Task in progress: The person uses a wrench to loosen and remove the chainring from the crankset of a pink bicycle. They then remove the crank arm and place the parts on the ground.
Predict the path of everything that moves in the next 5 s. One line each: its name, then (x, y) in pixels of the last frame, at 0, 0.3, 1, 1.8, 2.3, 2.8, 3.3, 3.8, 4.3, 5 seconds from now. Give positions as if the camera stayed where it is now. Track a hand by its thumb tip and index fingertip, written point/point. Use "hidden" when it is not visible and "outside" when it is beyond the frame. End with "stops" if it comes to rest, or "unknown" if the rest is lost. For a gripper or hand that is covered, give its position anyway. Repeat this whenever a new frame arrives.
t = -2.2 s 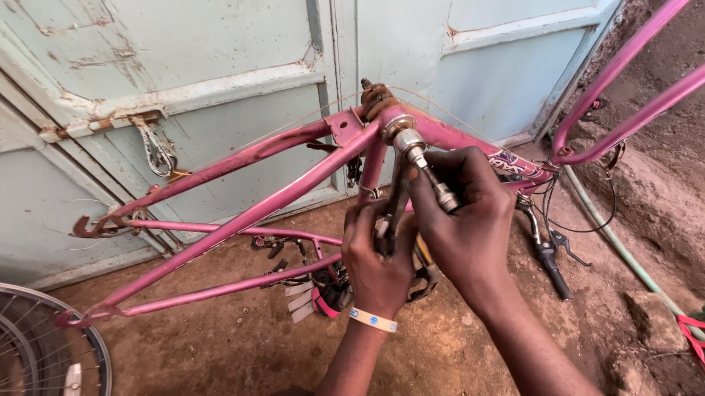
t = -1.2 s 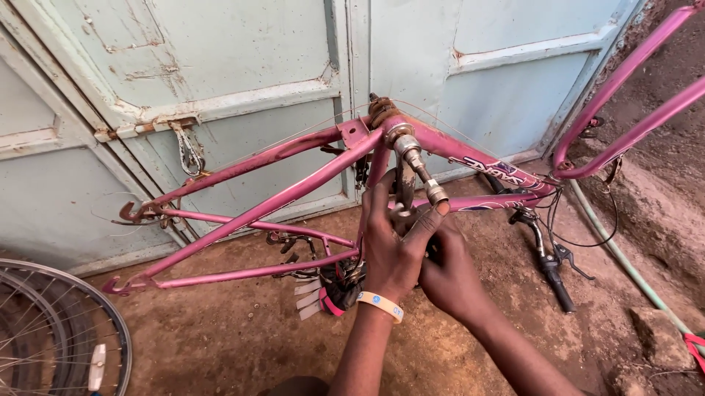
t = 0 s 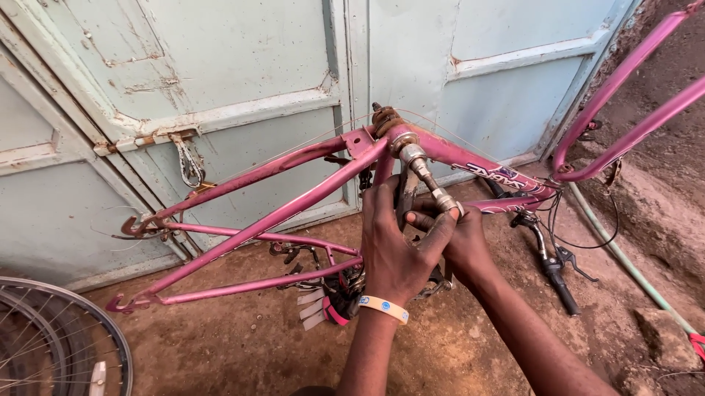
silver combination wrench: hidden hidden (476, 261) (535, 170) (488, 200) (479, 237) (475, 183) (397, 160) (399, 135) (456, 136)
metal crank puller tool: (427, 179) (429, 182) (427, 181) (421, 153) (431, 175) (425, 190) (431, 173) (422, 173) (422, 173) (422, 148)
crank arm with pedal: (405, 198) (407, 201) (402, 187) (370, 136) (385, 156) (386, 173) (390, 153) (371, 176) (368, 189) (376, 177)
left hand: (452, 214)/(405, 180) (452, 214)/(407, 182) (452, 212)/(407, 184) (443, 156)/(382, 142) (444, 184)/(376, 156) (448, 197)/(378, 175) (438, 156)/(380, 168) (355, 165)/(351, 188) (335, 178)/(325, 204) (354, 148)/(330, 202)
right hand: (421, 211)/(415, 199) (414, 212)/(418, 206) (493, 191)/(470, 195) (519, 174)/(505, 181) (476, 160)/(461, 170) (455, 225)/(443, 232) (464, 177)/(431, 188) (415, 151)/(381, 157) (410, 142)/(365, 123) (450, 138)/(420, 130)

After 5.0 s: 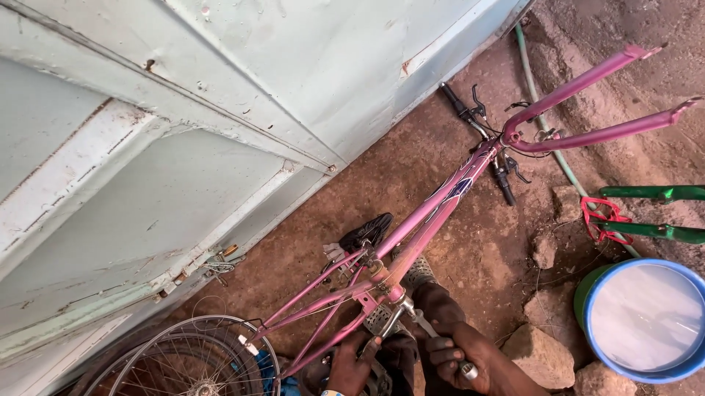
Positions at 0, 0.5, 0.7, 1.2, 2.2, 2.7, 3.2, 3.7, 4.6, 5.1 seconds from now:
silver combination wrench: (438, 341) (431, 346) (435, 341) (429, 336) (416, 333) (426, 319) (437, 300) (452, 277) (486, 256) (440, 275)
metal crank puller tool: (416, 316) (413, 317) (413, 316) (408, 312) (408, 309) stops
crank arm with pedal: (391, 322) (390, 325) (391, 324) (390, 323) (388, 315) (391, 323) (379, 313) (382, 314) (382, 307) (374, 302)
left hand: (380, 339)/(369, 334) (385, 331)/(383, 349) (383, 332)/(383, 355) (382, 334)/(378, 340) (384, 318)/(371, 323) (368, 307)/(358, 303) (377, 338)/(363, 321) (385, 334)/(365, 316) (408, 313)/(376, 288) (413, 310)/(379, 287)
right hand: (434, 325)/(417, 333) (421, 330)/(422, 341) (430, 331)/(419, 338) (425, 321)/(425, 334) (401, 361)/(412, 358) unknown

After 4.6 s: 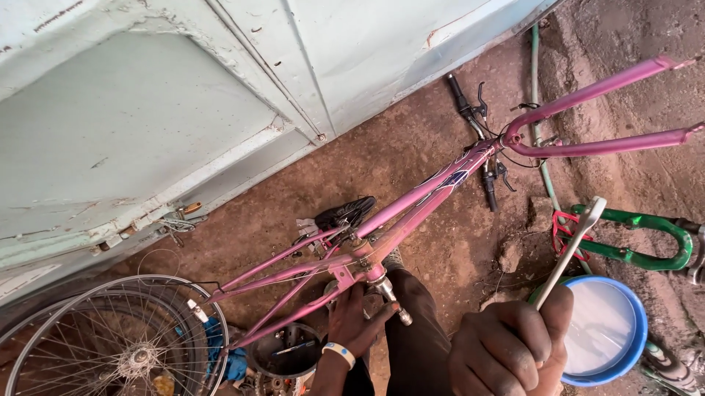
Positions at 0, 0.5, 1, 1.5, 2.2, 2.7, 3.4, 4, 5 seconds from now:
silver combination wrench: (556, 270) (437, 271) (434, 305) (430, 289) (423, 305) (420, 300) (412, 301) (416, 300) (407, 295)
metal crank puller tool: (395, 304) (393, 301) (397, 306) (397, 310) (395, 323) (397, 313) (398, 324) (396, 321) (393, 317)
crank arm with pedal: (366, 295) (358, 289) (368, 294) (371, 298) (369, 303) (369, 299) (367, 309) (369, 299) (369, 300)
left hand: (395, 306)/(360, 274) (400, 304)/(364, 273) (396, 303)/(366, 279) (393, 311)/(374, 296) (412, 326)/(360, 300) (406, 329)/(360, 304) (375, 323)/(360, 310) (370, 303)/(370, 289) (367, 303)/(368, 297)
right hand: (554, 294)/(543, 358) (439, 292)/(431, 286) (448, 309)/(451, 322) (432, 285)/(444, 293) (423, 311)/(450, 300) (408, 301)/(394, 302) (404, 293)/(380, 305) (398, 298)/(386, 300) (400, 286)/(382, 293)

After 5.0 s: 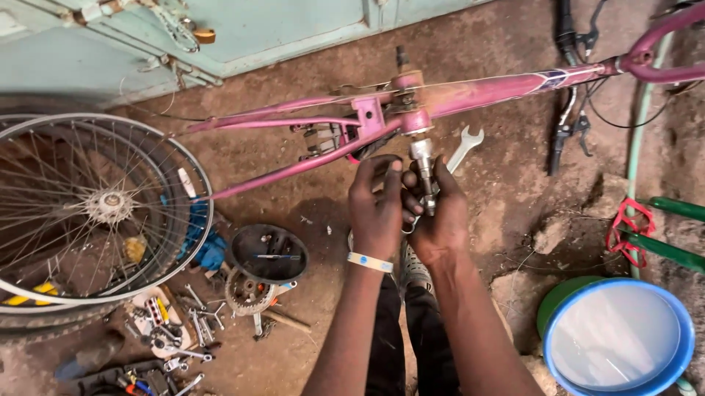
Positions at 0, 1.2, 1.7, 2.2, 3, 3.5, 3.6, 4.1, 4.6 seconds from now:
silver combination wrench: (447, 172) (453, 168) (457, 168) (463, 192) (469, 253) (470, 251) (474, 253) (393, 292) (319, 296)
metal crank puller tool: (425, 180) (426, 182) (425, 179) (425, 205) (446, 265) (445, 268) (443, 270) (375, 308) (312, 312)
crank arm with pedal: (391, 167) (399, 164) (401, 161) (414, 155) (419, 155) (417, 157) (418, 163) stops
left hand: (388, 166)/(391, 163) (401, 165)/(411, 165) (409, 166)/(416, 167) (421, 167)/(422, 166) (418, 171)/(427, 163) (407, 175)/(424, 168) (398, 199)/(418, 197) (322, 327)/(329, 329) (288, 303)/(300, 304)
right hand: (443, 156)/(412, 163) (431, 164)/(432, 170) (434, 164)/(433, 169) (434, 188)/(432, 190) (443, 250)/(452, 256) (443, 248)/(450, 253) (445, 252)/(446, 254) (370, 294)/(373, 301) (308, 307)/(311, 308)

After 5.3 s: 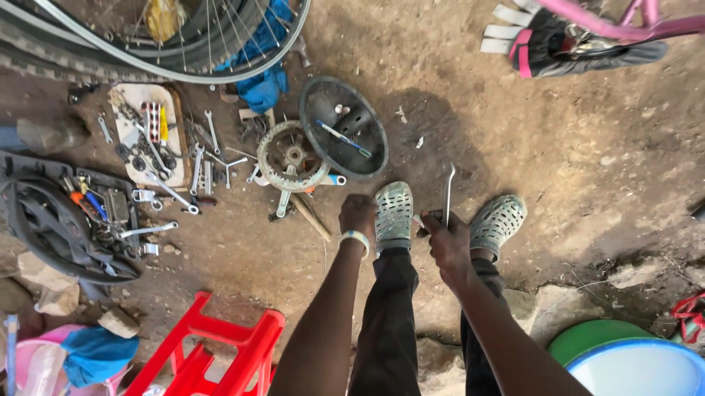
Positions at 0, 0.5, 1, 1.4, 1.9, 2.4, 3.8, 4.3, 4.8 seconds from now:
silver combination wrench: (447, 209) (498, 211) (552, 223) outside outside outside outside outside outside
metal crank puller tool: (422, 223) (468, 244) hidden hidden hidden hidden hidden hidden hidden
left hand: (371, 197)/(372, 198) (460, 211)/(470, 216) (525, 210)/(536, 212) outside outside outside outside outside outside
right hand: (424, 213)/(424, 219) (474, 212)/(464, 212) (556, 248)/(562, 220) outside outside outside outside outside outside

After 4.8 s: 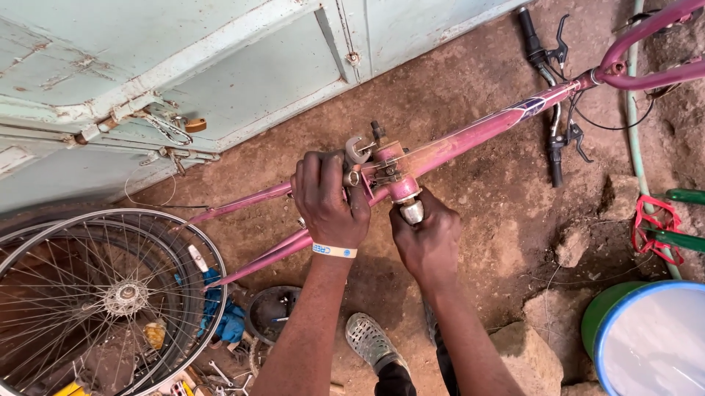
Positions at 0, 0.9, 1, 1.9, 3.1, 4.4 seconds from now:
silver combination wrench: (354, 162) (354, 160) (354, 161) (453, 328) outside (337, 186)
metal crank puller tool: hidden hidden hidden hidden (486, 382) (421, 232)
crank arm with pedal: (405, 216) (431, 235) stops
left hand: (354, 164)/(348, 164) (352, 182)/(342, 166) (351, 183)/(344, 169) (475, 327)/(483, 316) (434, 359)/(441, 368) (386, 173)/(367, 159)
right hand: (388, 216)/(393, 223) (465, 306)/(462, 289) (462, 321)/(455, 304) (473, 354)/(461, 328) (489, 384)/(479, 370) (411, 228)/(425, 220)

